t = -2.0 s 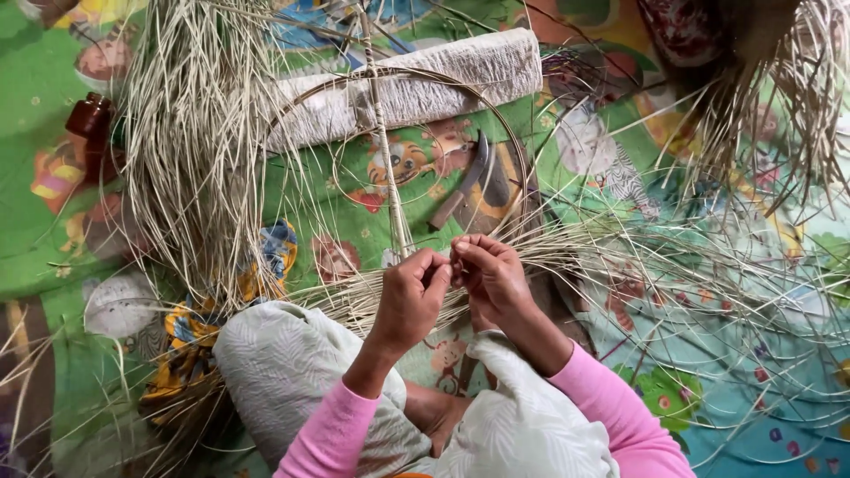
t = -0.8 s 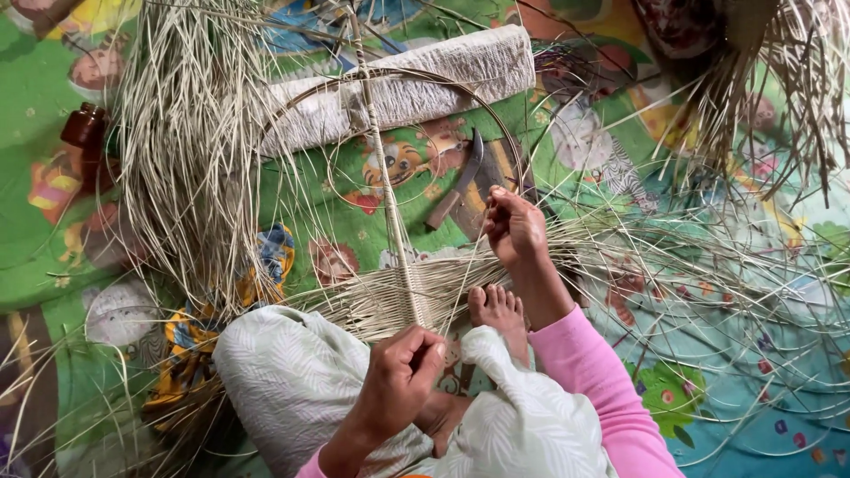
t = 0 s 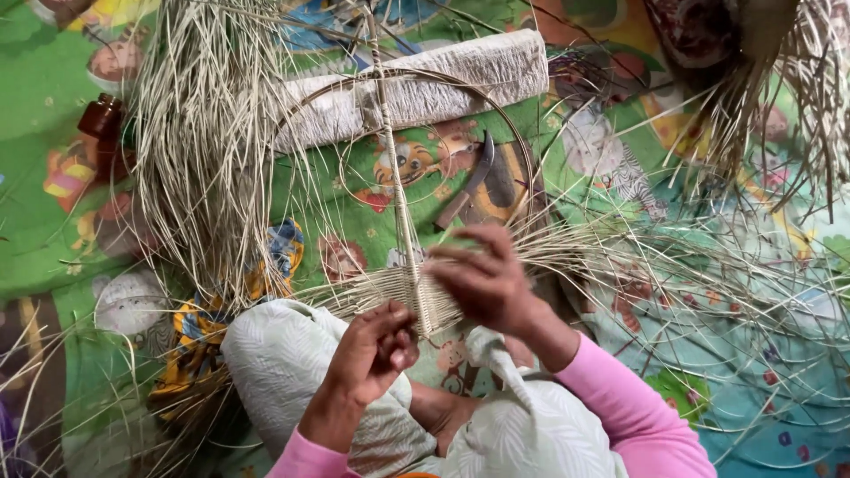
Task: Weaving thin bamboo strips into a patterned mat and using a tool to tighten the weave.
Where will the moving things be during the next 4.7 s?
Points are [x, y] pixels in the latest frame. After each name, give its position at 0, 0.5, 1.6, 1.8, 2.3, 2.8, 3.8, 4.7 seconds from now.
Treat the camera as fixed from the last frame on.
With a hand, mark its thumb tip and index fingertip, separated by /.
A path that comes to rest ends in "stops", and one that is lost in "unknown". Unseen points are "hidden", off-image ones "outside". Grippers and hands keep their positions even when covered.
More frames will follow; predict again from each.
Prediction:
thin pale bamboo strip: [428, 319] [425, 304] [397, 274] [404, 271] [451, 283] [402, 260] [407, 272] [419, 256]
left hand: [401, 313]/[408, 317] [406, 313]/[411, 310] [403, 286]/[402, 291] [404, 282]/[408, 289] [392, 326]/[399, 328] [404, 278]/[404, 274] [121, 272]/[119, 280] [403, 253]/[403, 253]
right hand: [429, 278]/[426, 269] [421, 264]/[422, 259] [406, 276]/[402, 276] [413, 273]/[416, 273] [494, 200]/[497, 197] [426, 304]/[408, 247] [563, 262]/[565, 260] [436, 257]/[445, 262]

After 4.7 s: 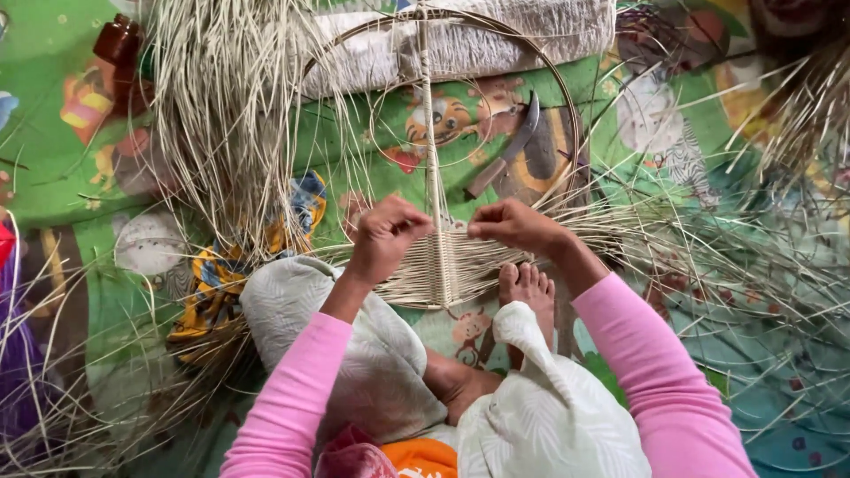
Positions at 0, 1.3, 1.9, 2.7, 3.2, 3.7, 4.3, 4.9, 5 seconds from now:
thin pale bamboo strip: [449, 228] [446, 219] [446, 217] [447, 224] [439, 222] [440, 222] [429, 228] [435, 223] [443, 220]
left hand: [433, 225]/[433, 225] [443, 219]/[435, 226] [439, 223]/[435, 225] [435, 225]/[437, 220] [429, 222]/[431, 226] [424, 226]/[432, 228] [377, 227]/[374, 226] [405, 227]/[420, 215] [428, 230]/[443, 221]
right hand: [467, 231]/[475, 238] [450, 224]/[448, 220] [449, 221]/[446, 219] [457, 225]/[461, 225] [446, 224]/[447, 220] [447, 227]/[448, 227] [462, 220]/[463, 221] [451, 222]/[451, 223] [450, 224]/[450, 223]

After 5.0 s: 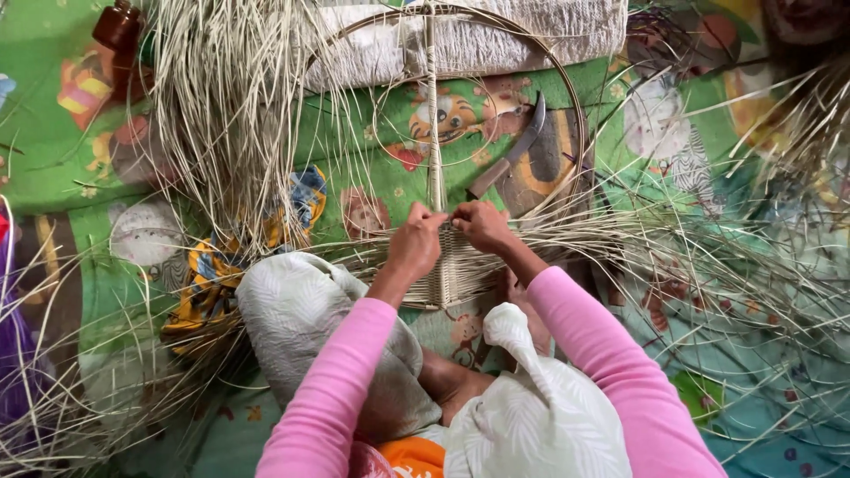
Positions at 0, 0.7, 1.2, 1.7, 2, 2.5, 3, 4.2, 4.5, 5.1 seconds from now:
thin pale bamboo strip: hidden hidden hidden hidden hidden hidden hidden [272, 180] [270, 180] [417, 249]
left hand: [429, 231]/[445, 221] [429, 229]/[440, 214] [436, 231]/[442, 222] [435, 231]/[442, 227] [413, 226]/[418, 217] [408, 236]/[416, 238] [428, 225]/[419, 209] [296, 225]/[280, 201] [281, 218]/[283, 218] [421, 268]/[399, 230]
right hand: [452, 224]/[453, 222] [452, 226]/[451, 226] [450, 227]/[449, 226] [449, 230]/[444, 213] [448, 231]/[448, 205] [445, 231]/[446, 210] [447, 229]/[445, 201] [485, 262]/[490, 252] [483, 255]/[490, 249] [437, 262]/[423, 249]

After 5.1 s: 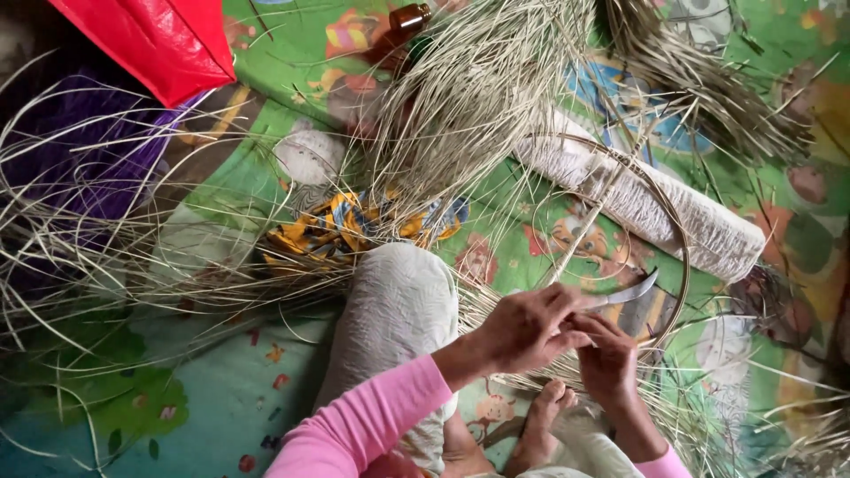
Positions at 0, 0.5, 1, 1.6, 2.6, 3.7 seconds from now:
thin pale bamboo strip: [574, 316] [599, 282] [546, 296] [573, 304] [583, 290] [608, 299]
left hand: [581, 333]/[595, 295] [504, 284]/[509, 288] [540, 306]/[533, 307] [526, 317]/[519, 328] [571, 290]/[572, 295] [460, 202]/[460, 207]
right hand: [564, 335]/[564, 318] [803, 323]/[800, 299] [551, 306]/[548, 303] [620, 289]/[621, 290] [611, 303]/[598, 287] [839, 400]/outside

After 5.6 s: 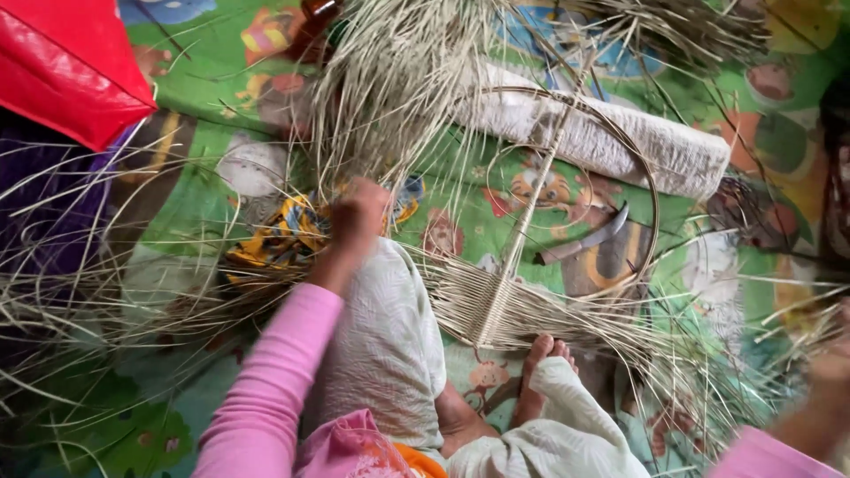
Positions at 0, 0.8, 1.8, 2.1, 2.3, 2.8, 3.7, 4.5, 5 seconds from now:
thin pale bamboo strip: [571, 272] [514, 274] [511, 267] [510, 267] [510, 265] [508, 264] [467, 259] [474, 263] [476, 262]
left hand: [379, 198]/[378, 201] [496, 257]/[500, 255] [504, 257]/[500, 259] [500, 255]/[502, 259] [505, 253]/[506, 259] [498, 259]/[498, 258] [318, 149]/[341, 151] [294, 198]/[297, 194] [264, 116]/[289, 111]
right hand: outside/[837, 303] [525, 279]/[525, 276] [519, 273]/[516, 271] [520, 273]/[515, 272] [513, 269]/[512, 269] [508, 268]/[513, 270] [513, 277]/[517, 285] stops

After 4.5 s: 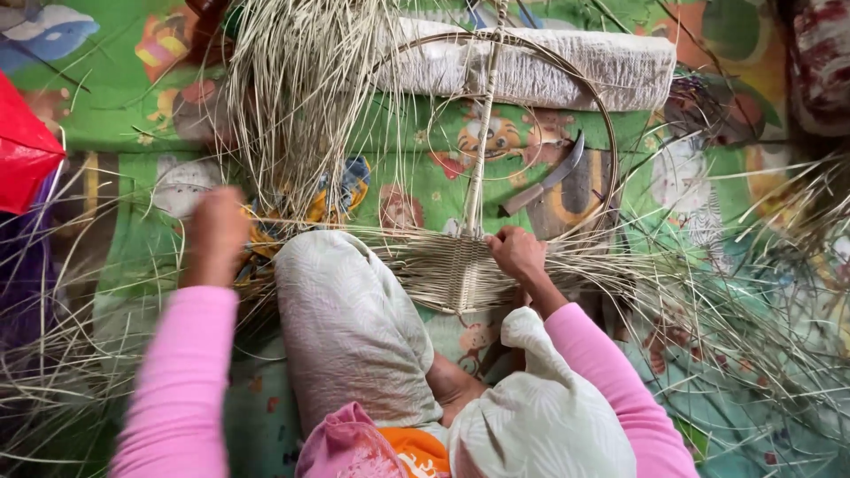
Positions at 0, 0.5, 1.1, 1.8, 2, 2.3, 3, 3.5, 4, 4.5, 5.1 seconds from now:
thin pale bamboo strip: [438, 236] [435, 237] [471, 239] [453, 236] [454, 238] [461, 239] [463, 237] [463, 237] [467, 236] hidden hidden
left hand: [234, 215]/[237, 210] [155, 143]/[189, 128] [443, 232]/[445, 231] [354, 221]/[356, 225] [361, 223]/[364, 227] [370, 224]/[372, 228] [373, 222]/[374, 226] [374, 219]/[377, 221] [451, 219]/[437, 211] [440, 206]/[443, 191] [379, 178]/[383, 178]
right hand: [487, 238]/[493, 247] [485, 241]/[489, 246] [485, 240]/[490, 246] [501, 241]/[506, 246] [512, 242]/[517, 248] [522, 243]/[526, 250] [547, 221]/[531, 242] [526, 244]/[533, 251] [476, 236]/[487, 216] [480, 233]/[492, 212] [488, 221]/[495, 214]

